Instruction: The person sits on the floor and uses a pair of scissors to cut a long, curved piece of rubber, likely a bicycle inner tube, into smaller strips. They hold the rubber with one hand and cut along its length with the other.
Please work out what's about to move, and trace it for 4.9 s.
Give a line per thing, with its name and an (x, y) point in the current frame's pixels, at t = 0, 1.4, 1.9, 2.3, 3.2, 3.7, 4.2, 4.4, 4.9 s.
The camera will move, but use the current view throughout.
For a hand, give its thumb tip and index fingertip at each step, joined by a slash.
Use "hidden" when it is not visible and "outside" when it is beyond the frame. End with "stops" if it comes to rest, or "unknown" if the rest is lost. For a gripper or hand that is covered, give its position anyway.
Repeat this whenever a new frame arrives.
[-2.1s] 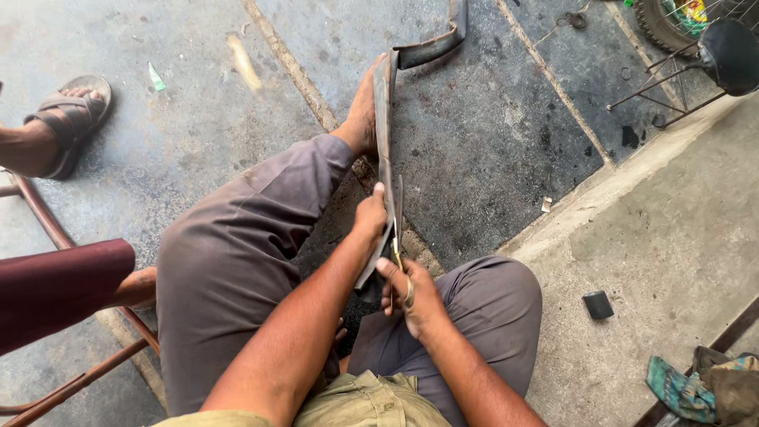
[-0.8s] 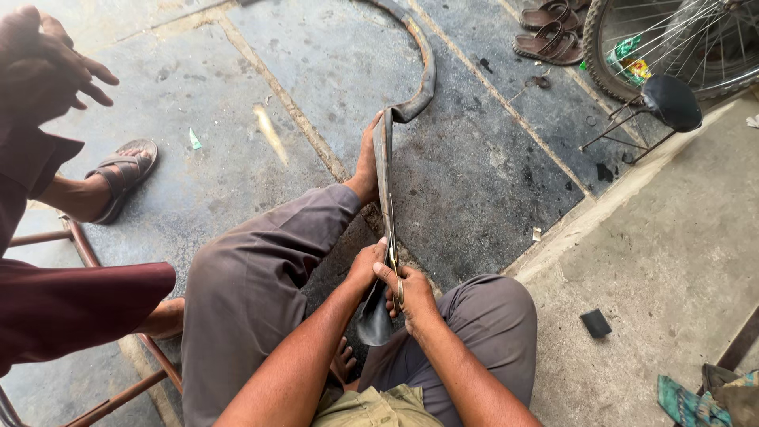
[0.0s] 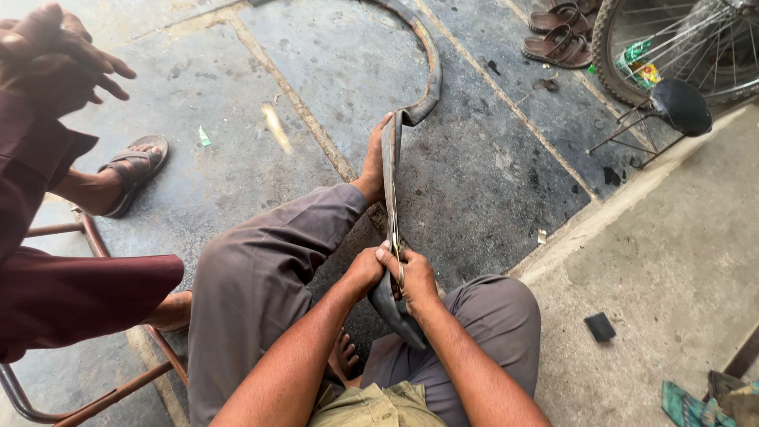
gray rubber inner tube: (391, 166) (402, 186) (391, 196) (395, 211) (407, 221) stops
brass-handled scissors: (396, 249) (393, 291) (396, 301) (396, 307) (409, 335) (409, 319) stops
left hand: (388, 242)/(397, 266) (387, 197)/(404, 216) (377, 209)/(390, 222) (382, 214)/(393, 228) (397, 242)/(407, 255) (402, 250)/(412, 265) stops
right hand: (379, 251)/(386, 267) (378, 310)/(371, 307) (379, 322)/(368, 314) (379, 324)/(369, 319) (391, 352)/(387, 355) (392, 333)/(390, 342) (391, 336)/(392, 348) (393, 338)/(394, 347) (396, 337)/(398, 349)

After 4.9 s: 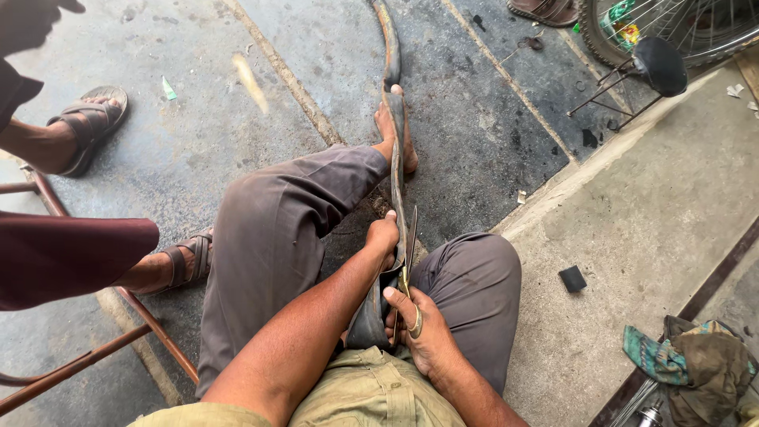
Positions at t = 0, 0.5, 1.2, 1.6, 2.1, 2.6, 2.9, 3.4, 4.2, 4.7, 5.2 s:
gray rubber inner tube: (397, 180) (398, 181) (399, 179) (400, 180) (404, 180) (403, 177) (403, 172) (404, 173) (411, 169) (411, 163) (411, 152)
brass-handled scissors: (406, 275) (404, 270) (402, 263) (401, 269) (404, 254) (402, 234) (407, 218) (408, 203) (413, 180) (415, 167) (416, 153)
left hand: (392, 211)/(403, 227) (386, 201)/(397, 213) (390, 206)/(402, 217) (390, 207)/(398, 218) (395, 211)/(396, 224) (394, 213)/(395, 228) (397, 214)/(400, 232) (395, 219)/(401, 233) (399, 219)/(406, 233) (403, 221)/(403, 235) (404, 222)/(405, 238)
right hand: (389, 291)/(390, 304) (388, 285)/(390, 299) (392, 274)/(386, 289) (384, 289)/(390, 301) (385, 264)/(390, 278) (386, 243)/(391, 259) (391, 226)/(397, 242) (391, 213)/(401, 229) (398, 189)/(408, 204) (398, 174)/(409, 189) (400, 157)/(412, 174)

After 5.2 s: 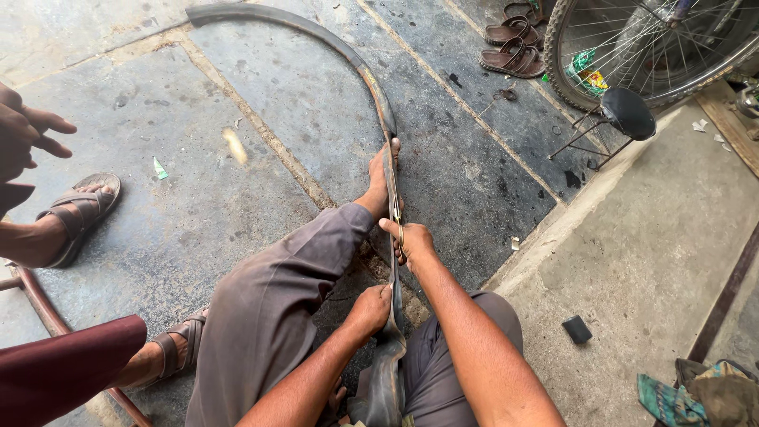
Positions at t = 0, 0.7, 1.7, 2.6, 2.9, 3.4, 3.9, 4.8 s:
gray rubber inner tube: (393, 213) (392, 195) (388, 210) (385, 298) (382, 287) (379, 275) (382, 267) (385, 263)
brass-handled scissors: (397, 216) (397, 195) (396, 225) (404, 330) (396, 334) (391, 334) (391, 310) (393, 303)
left hand: (393, 284)/(395, 299) (390, 286)/(391, 301) (414, 333)/(413, 349) (362, 313)/(367, 310) (364, 261)/(376, 272) (367, 246)/(380, 266) (372, 251)/(384, 270) (379, 260)/(381, 286)
right hand: (382, 221)/(396, 236) (382, 206)/(390, 217) (394, 248)/(403, 245) (398, 357)/(388, 344) (388, 362)/(378, 351) (378, 362)/(375, 359) (380, 327)/(380, 336) (375, 319)/(383, 326)

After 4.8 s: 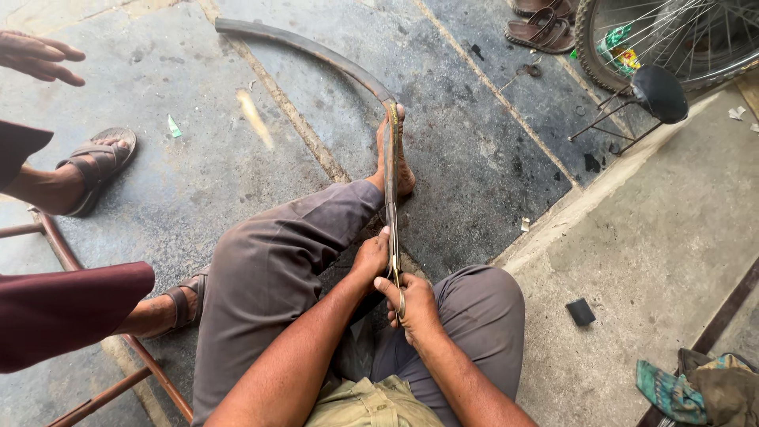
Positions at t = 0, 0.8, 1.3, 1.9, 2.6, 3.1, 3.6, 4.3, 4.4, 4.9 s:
gray rubber inner tube: (391, 231) (396, 222) (396, 224) (401, 233) (406, 274) (390, 278) (394, 273) (394, 263) (393, 261) (398, 246)
brass-handled scissors: (395, 266) (401, 233) (400, 233) (406, 234) (416, 299) (401, 313) (404, 292) (406, 271) (404, 268) (412, 254)
left hand: (386, 227)/(386, 253) (390, 245)/(394, 261) (390, 243)/(393, 266) (395, 253)/(393, 279) (375, 244)/(375, 248) (380, 238)/(396, 256) (388, 237)/(398, 256) (393, 236)/(397, 259) (392, 238)/(396, 258) (397, 244)/(403, 269)
right hand: (377, 279)/(384, 287) (383, 239)/(390, 257) (383, 237)/(394, 253) (394, 247)/(398, 252) (407, 318)/(407, 314) (388, 338)/(386, 337) (390, 308)/(385, 311) (392, 286)/(393, 295) (392, 279)/(391, 290) (400, 261)/(398, 276)

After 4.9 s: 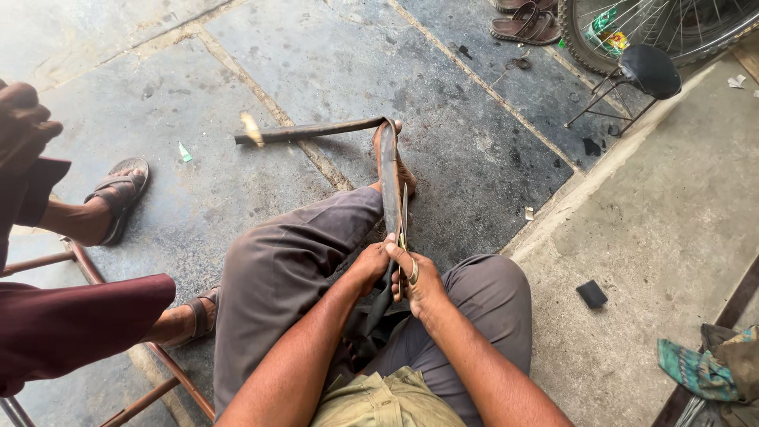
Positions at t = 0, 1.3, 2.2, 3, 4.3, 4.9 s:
gray rubber inner tube: (393, 237) (405, 249) (402, 259) (392, 276) (385, 284) (382, 287)
brass-handled scissors: (403, 241) (410, 236) (432, 321) (411, 311) (402, 301) (401, 299)
left hand: (391, 235)/(401, 259) (396, 255)/(404, 267) (344, 120)/(332, 100) (352, 156)/(345, 171) (375, 222)/(385, 243) (374, 233)/(385, 250)
right hand: (392, 248)/(392, 264) (406, 258)/(417, 252) (449, 348)/(443, 345) (415, 349)/(407, 334) (391, 312)/(387, 318) (393, 308)/(385, 319)

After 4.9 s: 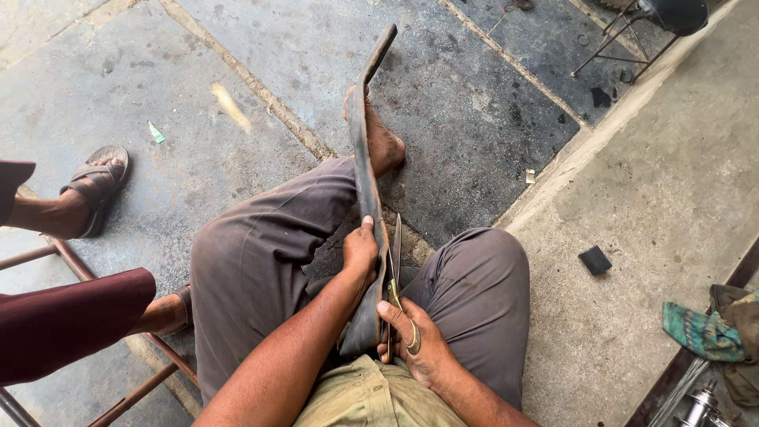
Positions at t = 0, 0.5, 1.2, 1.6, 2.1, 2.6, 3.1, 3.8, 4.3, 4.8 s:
gray rubber inner tube: (379, 273) (378, 274) (380, 258) (380, 256) (379, 251) (382, 266) (381, 274) (414, 270) (395, 258) (401, 256)
brass-handled scissors: (394, 291) (393, 274) (390, 261) (390, 261) (389, 246) (389, 237) (390, 273) (425, 297) (414, 304) (415, 289)
left hand: (368, 217)/(381, 234) (373, 223)/(385, 241) (375, 226)/(384, 246) (376, 228)/(384, 250) (374, 227)/(386, 249) (374, 234)/(389, 255) (364, 207)/(376, 219) (351, 134)/(344, 133) (340, 108)/(327, 93) (362, 118)/(349, 125)
right hand: (385, 303)/(379, 311) (385, 287)/(376, 300) (381, 274)/(382, 287) (376, 273)/(379, 284) (377, 260)/(381, 273) (377, 256)/(376, 258) (379, 295)/(378, 290) (420, 338)/(418, 312) (412, 337)/(410, 312) (413, 329)/(409, 307)

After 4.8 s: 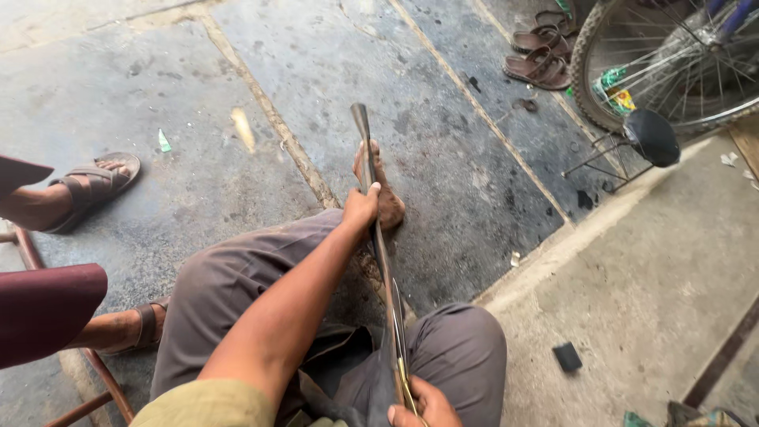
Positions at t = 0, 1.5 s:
gray rubber inner tube: (393, 326) (364, 346)
brass-handled scissors: (401, 365) (386, 347)
left hand: (379, 182)/(364, 184) (369, 267)/(380, 289)
right hand: (393, 412)/(390, 383) (375, 366)/(365, 370)

